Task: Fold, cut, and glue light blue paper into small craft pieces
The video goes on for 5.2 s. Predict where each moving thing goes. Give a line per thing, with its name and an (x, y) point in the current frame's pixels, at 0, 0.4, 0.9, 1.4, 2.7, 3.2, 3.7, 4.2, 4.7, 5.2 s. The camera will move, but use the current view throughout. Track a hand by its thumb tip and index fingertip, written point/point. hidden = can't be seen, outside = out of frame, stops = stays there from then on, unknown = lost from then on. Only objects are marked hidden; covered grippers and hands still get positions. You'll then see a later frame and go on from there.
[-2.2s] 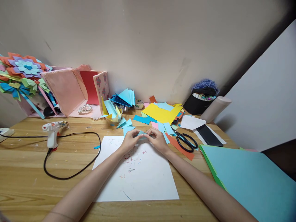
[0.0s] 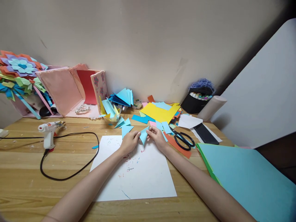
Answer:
left hand: (140, 133)/(140, 141) (140, 132)/(138, 140) (140, 133)/(139, 140) (140, 132)/(139, 140) (138, 130)/(139, 136) (142, 134)/(140, 137) stops
right hand: (146, 131)/(149, 133) (148, 128)/(147, 132) (145, 131)/(147, 136) (142, 136)/(145, 140) (141, 143)/(140, 138) (141, 139)/(141, 139) (144, 132)/(146, 138) (143, 133)/(145, 136) (146, 132)/(145, 130) (148, 136)/(143, 136)

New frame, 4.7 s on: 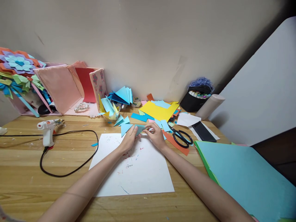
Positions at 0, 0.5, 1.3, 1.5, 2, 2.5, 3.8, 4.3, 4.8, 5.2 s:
left hand: (138, 127)/(140, 133) (140, 128)/(140, 132) (140, 132)/(144, 132) (139, 127)/(144, 133) (144, 132)/(142, 134) (143, 131)/(141, 133) (139, 131)/(139, 135) (139, 129)/(138, 134) (140, 131)/(138, 135) (142, 133)/(140, 135)
right hand: (145, 130)/(144, 128) (147, 134)/(142, 134) (145, 130)/(146, 132) (145, 130)/(146, 132) (144, 130)/(146, 131) (144, 130)/(146, 128) (140, 135)/(140, 134) (142, 131)/(141, 135) (141, 132)/(144, 133) (143, 131)/(145, 131)

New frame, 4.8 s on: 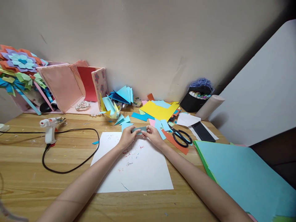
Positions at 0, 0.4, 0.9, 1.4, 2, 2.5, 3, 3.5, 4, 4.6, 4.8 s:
left hand: (140, 130)/(138, 134) (142, 132)/(141, 134) (138, 125)/(138, 133) (139, 126)/(138, 131) (139, 125)/(140, 129) (139, 129)/(138, 123) (136, 126)/(136, 127) (140, 130)/(138, 130) (140, 128)/(140, 134) stops
right hand: (142, 131)/(145, 132) (143, 130)/(146, 130) (142, 129)/(145, 131) (146, 128)/(145, 130) (146, 129)/(143, 128) (147, 128)/(146, 122) (147, 133)/(140, 128) (143, 134)/(141, 132) (144, 130)/(146, 135) (144, 129)/(145, 130) (144, 130)/(145, 130)

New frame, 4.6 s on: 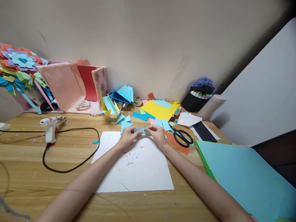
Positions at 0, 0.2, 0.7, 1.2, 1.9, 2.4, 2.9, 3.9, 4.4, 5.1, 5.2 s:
left hand: (143, 131)/(140, 134) (143, 131)/(141, 134) (142, 130)/(141, 136) (141, 130)/(142, 135) (141, 128)/(142, 132) (141, 129)/(142, 132) (141, 129)/(141, 131) (142, 129)/(139, 131) (139, 128)/(137, 131) (139, 127)/(140, 127) (140, 132)/(143, 129)
right hand: (145, 129)/(146, 129) (144, 129)/(146, 130) (144, 130)/(148, 130) (145, 129)/(147, 129) (142, 131)/(143, 131) (141, 132)/(142, 133) (144, 128)/(143, 132) (144, 129)/(145, 131) (141, 132)/(140, 132) (144, 132)/(148, 134) (146, 132)/(150, 134)

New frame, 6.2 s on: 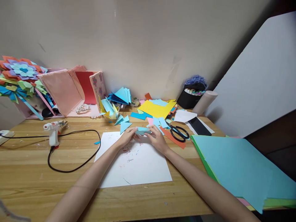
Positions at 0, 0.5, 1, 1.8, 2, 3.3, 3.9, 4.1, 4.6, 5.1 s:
small light blue paper square: (142, 131) (142, 131) (141, 131) (140, 138) (140, 136) (140, 135) (140, 135) (140, 135) (139, 135) (142, 133)
left hand: (139, 128)/(141, 135) (142, 131)/(142, 135) (138, 127)/(143, 135) (135, 138)/(139, 137) (140, 143)/(139, 140) (138, 138)/(134, 141) (138, 139)/(132, 140) (138, 139)/(132, 139) (136, 139)/(133, 139) (139, 138)/(142, 136)
right hand: (146, 134)/(145, 134) (147, 131)/(147, 133) (147, 132)/(146, 131) (144, 142)/(142, 143) (144, 140)/(143, 142) (143, 136)/(146, 139) (145, 137)/(148, 136) (147, 137)/(145, 136) (146, 141)/(142, 141) (147, 136)/(144, 136)

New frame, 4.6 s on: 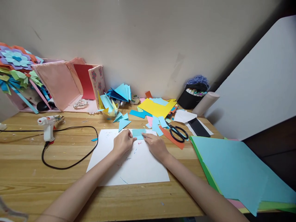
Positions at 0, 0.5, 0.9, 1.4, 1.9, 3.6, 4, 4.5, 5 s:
small light blue paper square: (138, 134) (141, 132) (141, 141) (139, 143) (138, 142) (141, 142) stops
left hand: (135, 138)/(131, 137) (137, 136)/(141, 135) (141, 135)/(142, 138) (140, 135)/(141, 139) (139, 134)/(139, 138) (145, 139)/(142, 138) (146, 144)/(143, 143) (142, 137)/(145, 135) (139, 139)/(146, 134)
right hand: (144, 140)/(140, 139) (146, 135)/(143, 135) (145, 134)/(144, 135) (145, 138)/(142, 138) (145, 140)/(139, 137) (145, 137)/(148, 143) (145, 137)/(147, 143) stops

